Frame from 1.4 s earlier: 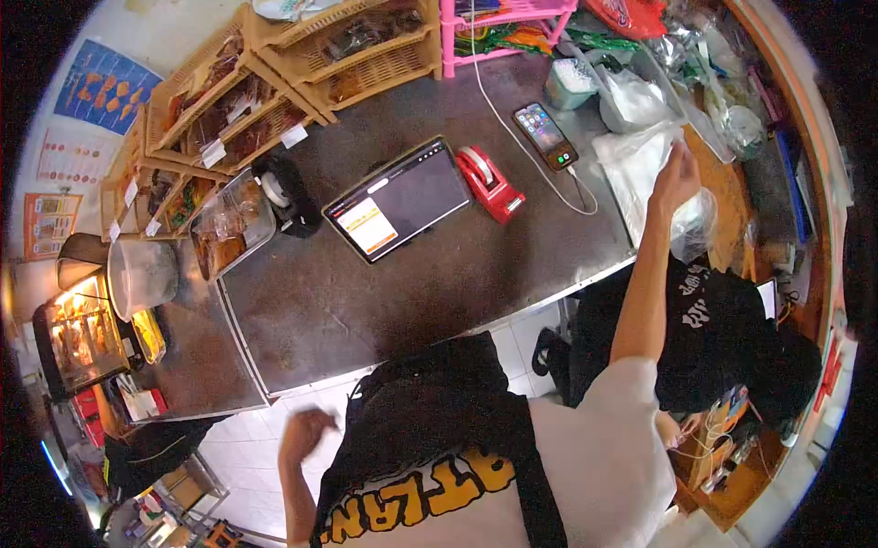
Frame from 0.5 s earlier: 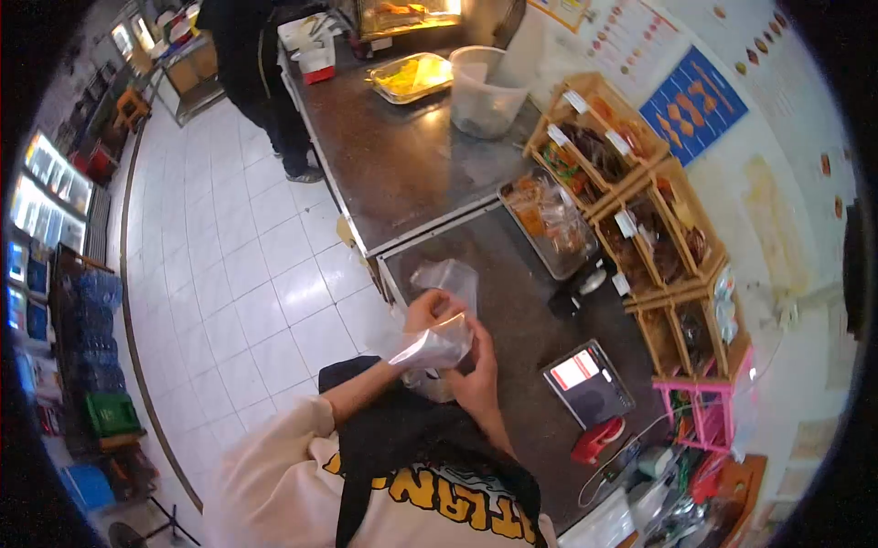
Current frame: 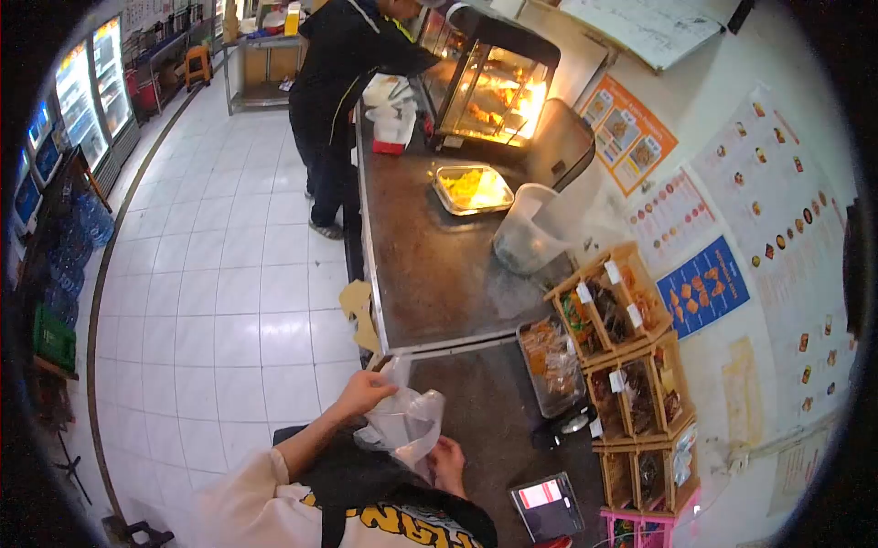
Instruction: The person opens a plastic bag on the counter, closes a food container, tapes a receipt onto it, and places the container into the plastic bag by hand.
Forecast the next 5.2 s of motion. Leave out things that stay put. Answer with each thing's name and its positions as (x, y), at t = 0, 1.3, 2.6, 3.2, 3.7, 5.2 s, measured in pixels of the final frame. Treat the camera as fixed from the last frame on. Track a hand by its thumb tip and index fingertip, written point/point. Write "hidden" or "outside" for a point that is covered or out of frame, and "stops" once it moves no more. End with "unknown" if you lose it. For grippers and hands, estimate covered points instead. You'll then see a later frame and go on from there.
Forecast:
clear plastic bag: (405, 422) (457, 381) (504, 374) (508, 386) (510, 402) (507, 395)
left hand: (398, 389)/(391, 390) (475, 343)/(473, 341) (499, 386)/(485, 388) (491, 400)/(491, 400) (497, 402)/(496, 404) (491, 412)/(492, 409)
right hand: (438, 439)/(437, 436) (467, 411)/(466, 411) (492, 398)/(490, 402) (499, 409)/(494, 413) (494, 420)/(491, 423) (498, 416)/(496, 416)

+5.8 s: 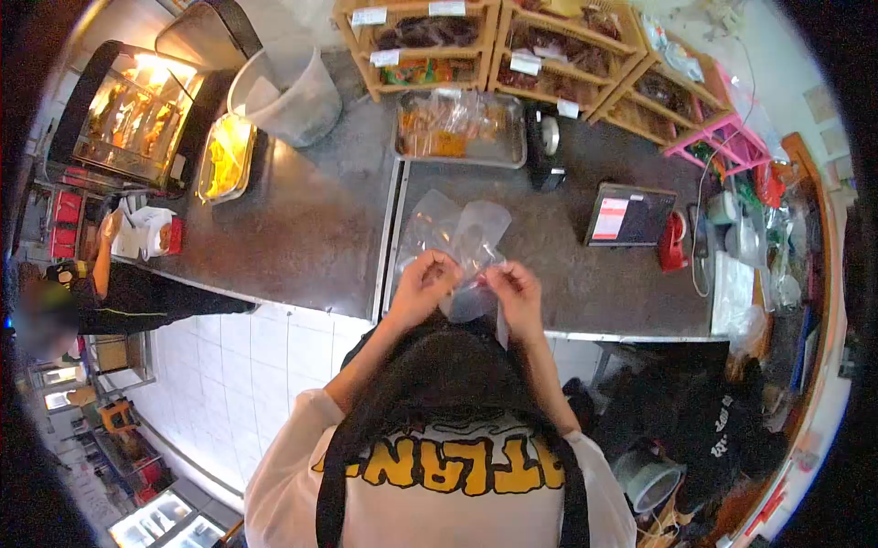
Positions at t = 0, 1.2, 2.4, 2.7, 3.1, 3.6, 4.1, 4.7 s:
clear plastic bag: (460, 247) (456, 259) (460, 264) (466, 286) (499, 275) (468, 256) (488, 251) (481, 281)
left hand: (458, 275)/(453, 270) (398, 248)/(407, 248) (457, 273)/(435, 286) (443, 263)/(424, 278) (441, 298)/(415, 293) (387, 221)/(373, 230) (400, 218)/(382, 235) (451, 247)/(452, 238)
right hand: (490, 272)/(487, 273) (528, 264)/(528, 264) (469, 280)/(480, 267) (498, 275)/(506, 276) (562, 250)/(560, 266) (539, 266)/(547, 268) (559, 246)/(577, 261) (519, 269)/(536, 269)

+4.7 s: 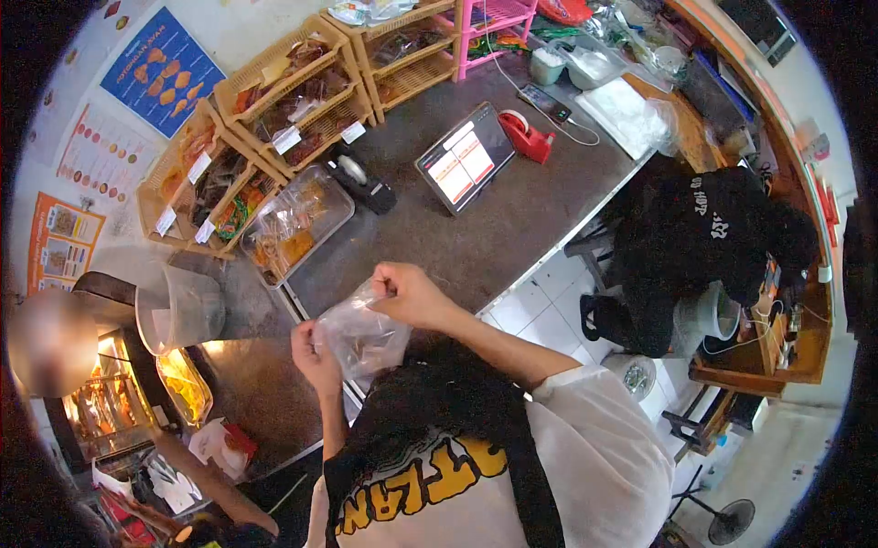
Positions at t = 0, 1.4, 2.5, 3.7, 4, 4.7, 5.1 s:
clear plastic bag: (361, 336) (402, 306) (366, 330) (377, 328) (381, 331) (392, 311) (394, 308)
left hand: (325, 331)/(320, 325) (367, 348)/(361, 345) (280, 358)/(287, 354) (350, 339)/(340, 333) (327, 359)/(317, 349) (391, 341)/(356, 304) (390, 314)/(377, 283)
right hand: (375, 304)/(385, 293) (434, 251)/(442, 243) (412, 311)/(414, 309) (371, 324)/(360, 323) (412, 325)/(385, 297) (405, 300)/(405, 283) (418, 319)/(402, 297)

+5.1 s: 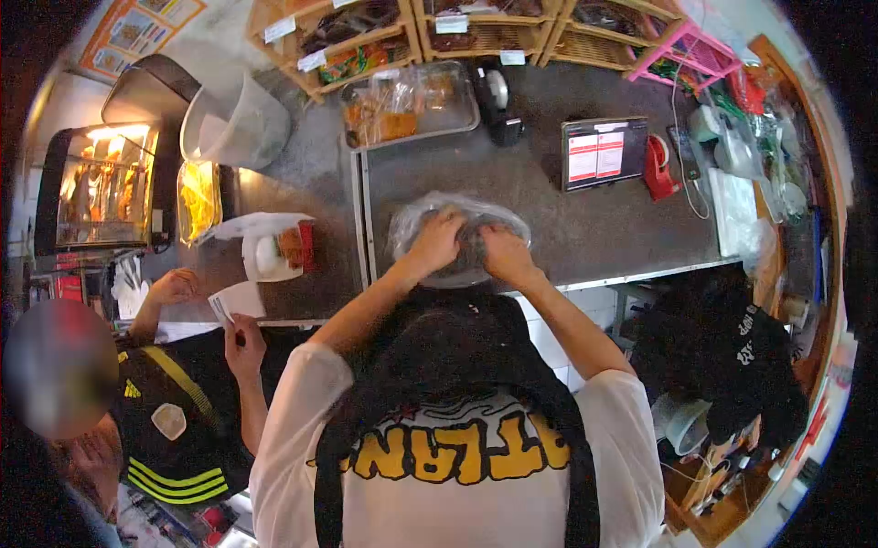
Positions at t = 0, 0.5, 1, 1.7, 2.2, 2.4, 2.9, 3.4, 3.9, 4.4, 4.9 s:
red and white takeaway box with chicken and rice: (277, 249) (277, 249) (277, 249) (277, 249) (269, 250) (274, 250) (288, 246) (308, 233) (332, 238) (335, 248) (332, 251)
brown sauce sachet: hidden hidden hidden hidden hidden hidden outside outside (476, 191) (366, 247) (340, 238)
left hand: (457, 243)/(466, 208) (437, 248)/(447, 205) (439, 258)/(448, 229) (462, 246)/(456, 215) (256, 269)/(250, 268) (238, 280)/(234, 280) (268, 275)/(268, 274) (301, 275)/(299, 273) (319, 274)/(319, 274) (325, 283)/(323, 277) (333, 289)/(328, 280)
right hand: (482, 264)/(479, 235) (501, 260)/(492, 213) (495, 255)/(487, 220) (468, 238)/(467, 216) (542, 194)/(539, 192) (540, 107)/(536, 106) outside outside (490, 193)/(493, 196) (381, 238)/(381, 240) (327, 219)/(333, 216)

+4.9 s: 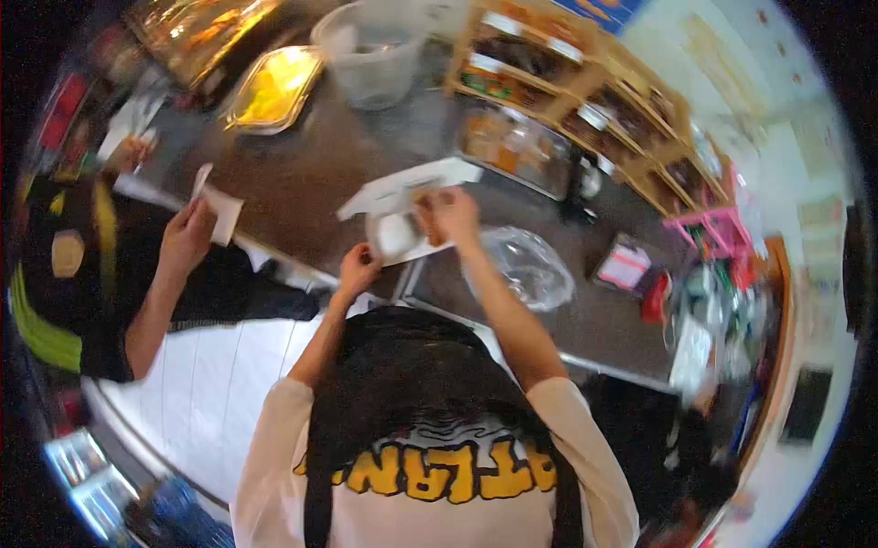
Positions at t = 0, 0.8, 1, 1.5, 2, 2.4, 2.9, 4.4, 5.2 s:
red and white takeaway box with chicken and rice: (409, 225) (427, 222) (426, 214) (442, 220) (425, 223) stops
white paper receipt: (217, 208) (217, 208) (217, 208) (217, 208) (217, 208) (217, 208) (520, 264) (580, 270) (553, 278)
left hand: (379, 260)/(374, 248) (393, 236)/(401, 236) (424, 237)/(442, 245) (416, 209)/(430, 214) (442, 219)/(455, 229) (421, 215)/(436, 223) (501, 271)/(503, 261) (424, 227)/(426, 222) (570, 281)/(580, 262)
right hand: (431, 196)/(434, 197) (558, 290)/(556, 294) (559, 296)/(556, 296) (542, 273)/(539, 272) (521, 278)/(516, 279) (521, 278)/(516, 277) (524, 281)/(522, 266) (587, 291)/(584, 299) (571, 297)/(581, 273)

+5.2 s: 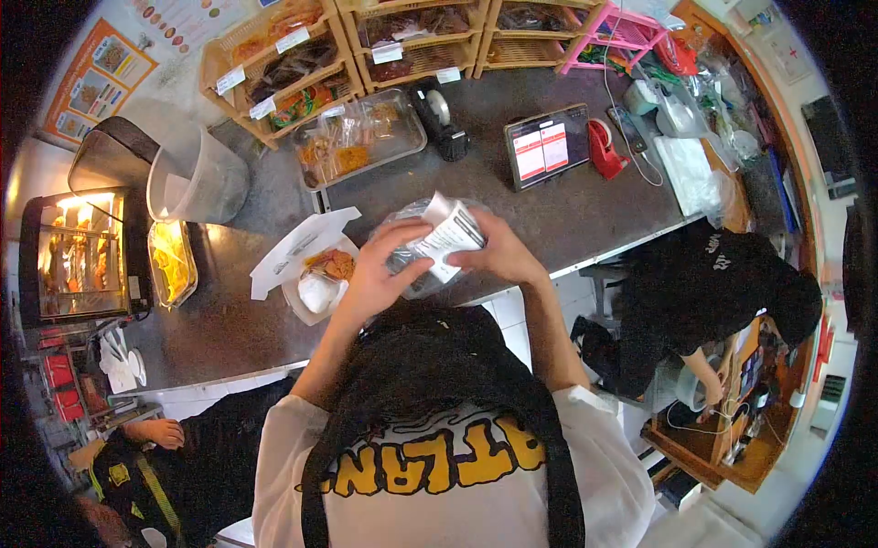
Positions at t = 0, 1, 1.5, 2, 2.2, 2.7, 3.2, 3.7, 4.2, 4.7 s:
white paper receipt: (446, 238) (424, 244) (389, 221) (493, 215) (507, 239) (490, 244) (490, 245) (489, 244) (488, 237) (476, 197)
left hand: (421, 256)/(416, 231) (403, 250)/(386, 202) (385, 252)/(359, 198) (485, 250)/(477, 190) (504, 262)/(506, 221) (482, 263)/(480, 216) (485, 266)/(476, 215) (483, 267)/(475, 214) (480, 265)/(476, 213) (385, 236)/(378, 217)
right hand: (453, 258)/(449, 225) (423, 244)/(422, 235) (475, 234)/(485, 221) (516, 218)/(502, 210) (544, 245)/(542, 243) (490, 246)/(494, 254) (491, 237)/(497, 246) (497, 244)/(501, 254) (507, 244)/(512, 251) (471, 186)/(473, 194)

